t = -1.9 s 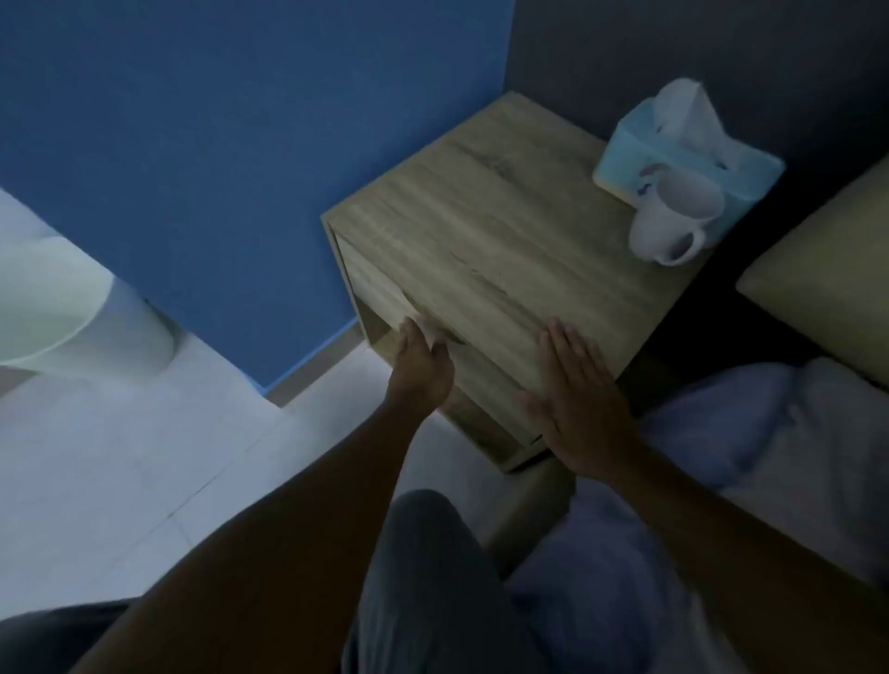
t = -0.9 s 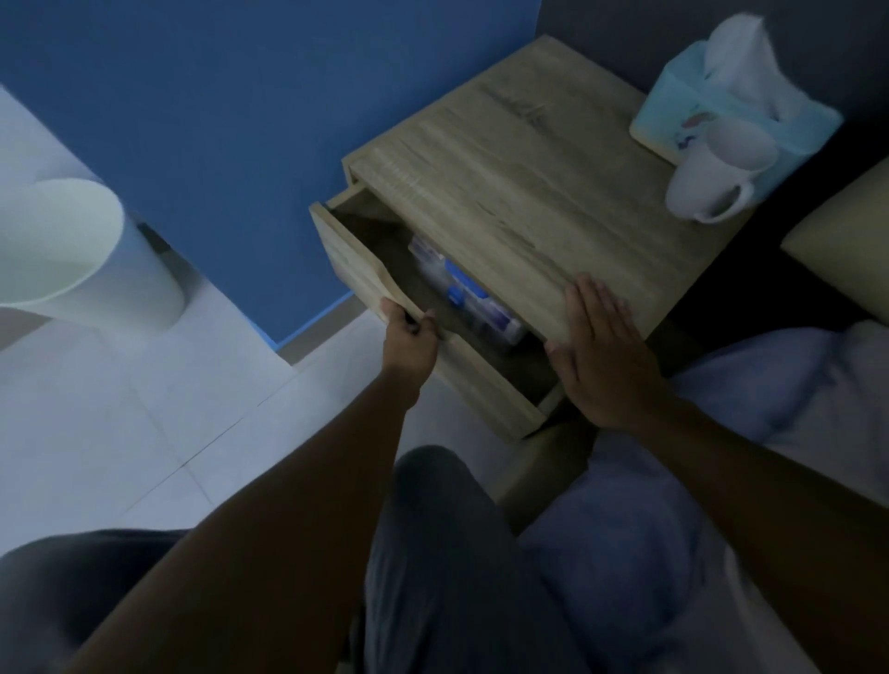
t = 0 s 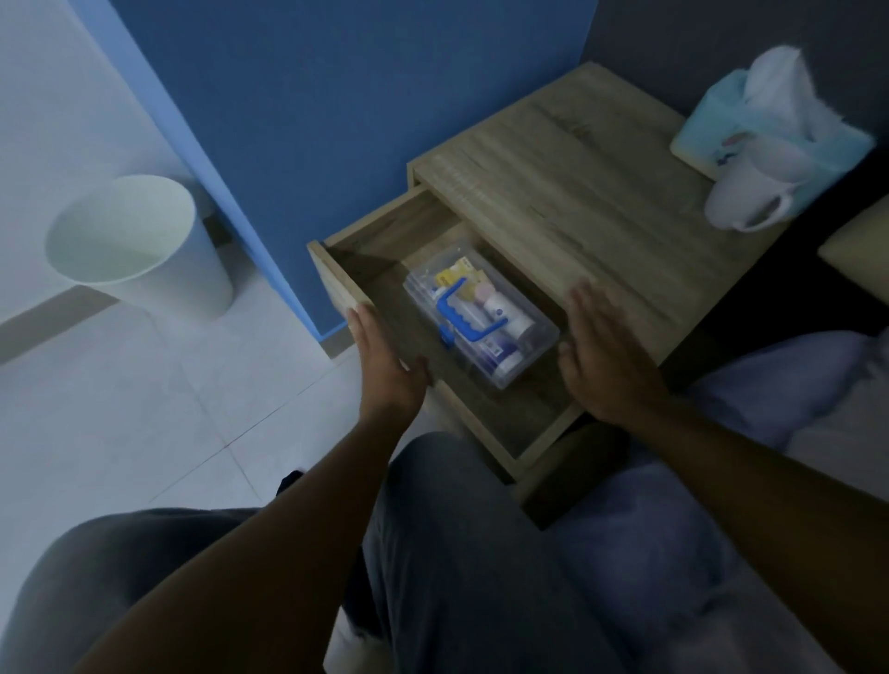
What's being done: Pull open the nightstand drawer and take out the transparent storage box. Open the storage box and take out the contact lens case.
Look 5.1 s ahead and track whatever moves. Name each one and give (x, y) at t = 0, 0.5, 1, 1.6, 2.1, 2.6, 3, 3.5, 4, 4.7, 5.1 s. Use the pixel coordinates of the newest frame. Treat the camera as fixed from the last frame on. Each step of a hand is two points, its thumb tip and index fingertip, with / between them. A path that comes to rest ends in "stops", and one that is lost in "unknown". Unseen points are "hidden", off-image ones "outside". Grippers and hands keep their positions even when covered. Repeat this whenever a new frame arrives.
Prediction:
transparent storage box with blue handle: (479, 314) (479, 314) (473, 319) (469, 219) (510, 128) (504, 142) (497, 132) (502, 127) (501, 128) (509, 136) (505, 148)
pink contact lens case cap: (482, 288) (482, 288) (479, 287) (484, 169) (515, 76) (506, 104) (510, 96) stops
left hand: (432, 349)/(367, 294) (438, 301)/(420, 264) (426, 279)/(420, 281) (393, 136)/(367, 148) (439, 69)/(429, 85) (444, 84)/(420, 98) (457, 154)/(458, 161) (462, 143)/(461, 158) (461, 179)/(449, 150) (467, 196)/(465, 122) (467, 202)/(468, 122)
right hand: (563, 344)/(576, 292) (495, 350)/(545, 302) (533, 327)/(550, 310) (551, 224)/(557, 224) (580, 114)/(599, 122) (568, 125)/(580, 127) (561, 140)/(583, 101) (516, 183)/(581, 109) (517, 191)/(585, 111) (643, 73)/(637, 15) (631, 123)/(668, 53)

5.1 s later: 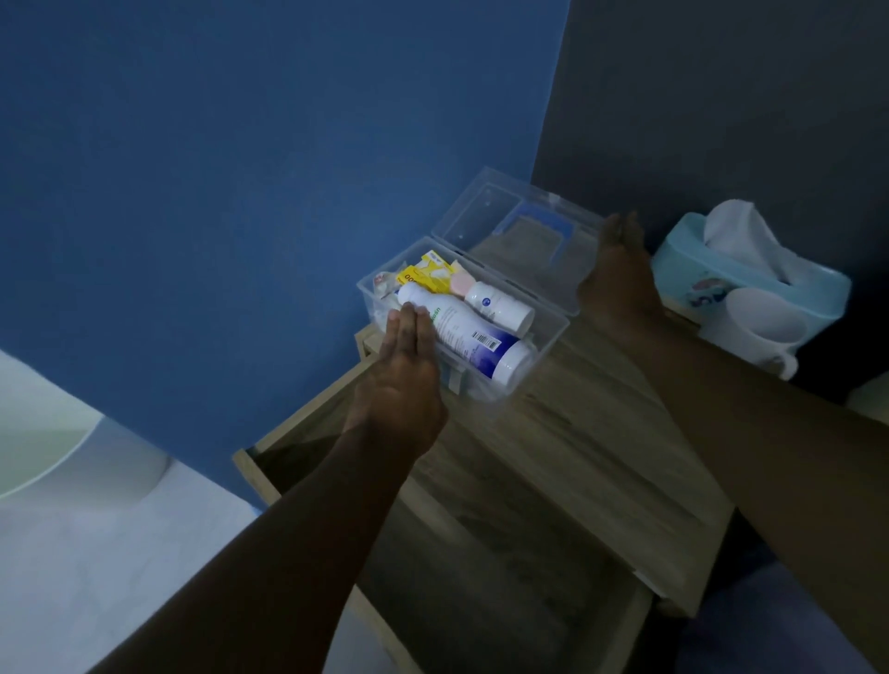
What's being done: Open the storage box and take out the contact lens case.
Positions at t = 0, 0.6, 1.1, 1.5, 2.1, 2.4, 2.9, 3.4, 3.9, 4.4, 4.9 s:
pink contact lens case cap: (461, 281) (469, 264) (476, 250) (543, 269) (679, 307) (729, 342) (729, 386) (804, 347) (738, 421) (682, 447) (694, 438)
small clear contact lens case: hidden hidden (479, 257) (546, 276) (653, 325) (693, 361) (688, 398) (690, 407) (652, 429) (611, 423) (630, 403)
left hand: (426, 386)/(418, 301) (427, 382)/(415, 300) (442, 373)/(428, 287) (449, 333)/(437, 283) (612, 289)/(675, 327) (638, 316)/(704, 356) (659, 357)/(722, 393) (661, 401)/(701, 394) (688, 459)/(644, 403) (631, 422)/(613, 404) (646, 404)/(626, 382)
right hand: (597, 283)/(622, 216) (454, 278)/(449, 267) (474, 253)/(477, 245) (545, 287)/(523, 255) (686, 311)/(705, 323) (748, 378)/(681, 281) (781, 476)/(701, 289) (817, 377)/(763, 303) (730, 445)/(733, 400) (672, 451)/(686, 444) (692, 452)/(712, 424)

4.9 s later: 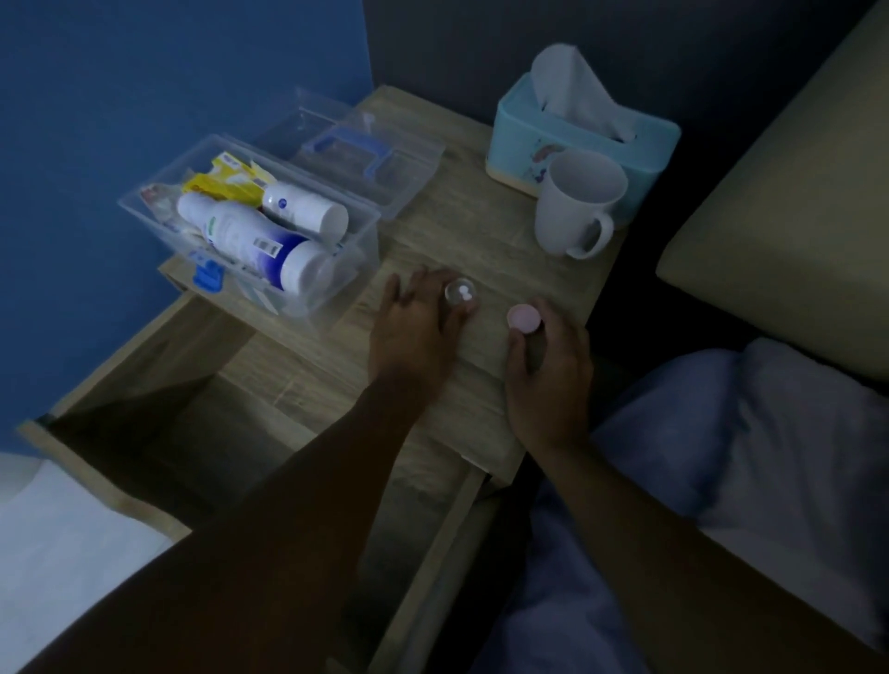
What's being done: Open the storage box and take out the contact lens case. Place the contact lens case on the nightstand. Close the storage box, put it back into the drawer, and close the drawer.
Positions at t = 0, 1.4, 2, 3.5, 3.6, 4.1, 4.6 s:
transparent storage box with blue handle: (253, 231) (253, 231) (253, 231) (253, 231) (260, 228) (232, 219) (238, 212)
white mug: (578, 203) (577, 199) (545, 201) (519, 231) stops
left hand: (468, 291)/(456, 273) (436, 338)/(406, 293) (436, 336)/(410, 289) (188, 314)/(127, 227) (205, 308)/(148, 220) (211, 313)/(162, 221) (216, 304)/(202, 271)
right hand: (520, 332)/(539, 301) (546, 198)/(630, 153) (510, 210)/(562, 159) (384, 173)/(406, 203) (386, 171)/(402, 191) (280, 81)/(323, 51) (261, 276)/(256, 235)

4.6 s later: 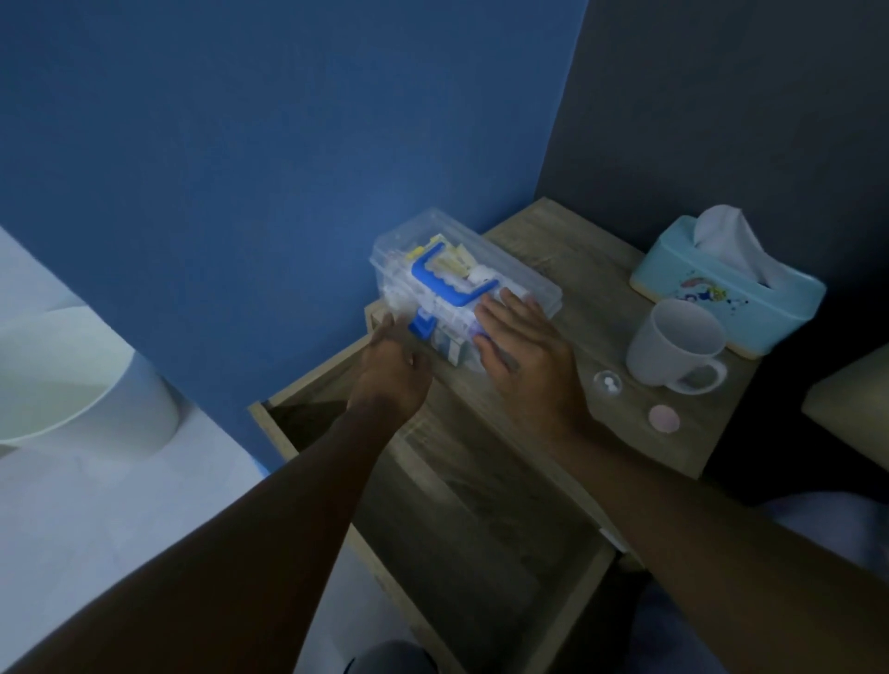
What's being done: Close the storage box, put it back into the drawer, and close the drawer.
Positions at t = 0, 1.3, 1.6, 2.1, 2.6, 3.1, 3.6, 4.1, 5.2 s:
transparent storage box with blue handle: (463, 285) (465, 284) (465, 286) (465, 289) (455, 356) (434, 489) (435, 494) (440, 483) (435, 505)
left hand: (425, 349)/(415, 320) (483, 353)/(432, 295) (429, 334)/(399, 290) (395, 248)/(377, 250) (367, 302)/(357, 306) (348, 425)/(336, 427) (371, 451)/(361, 453) (381, 444)/(374, 445) (362, 525)/(332, 492)
right hand: (483, 338)/(486, 308) (485, 345)/(487, 314) (491, 324)/(487, 313) (526, 294)/(551, 285) (533, 373)/(556, 347) (507, 523)/(524, 486) (496, 512)/(522, 484) (494, 503)/(523, 478) (572, 510)/(584, 460)

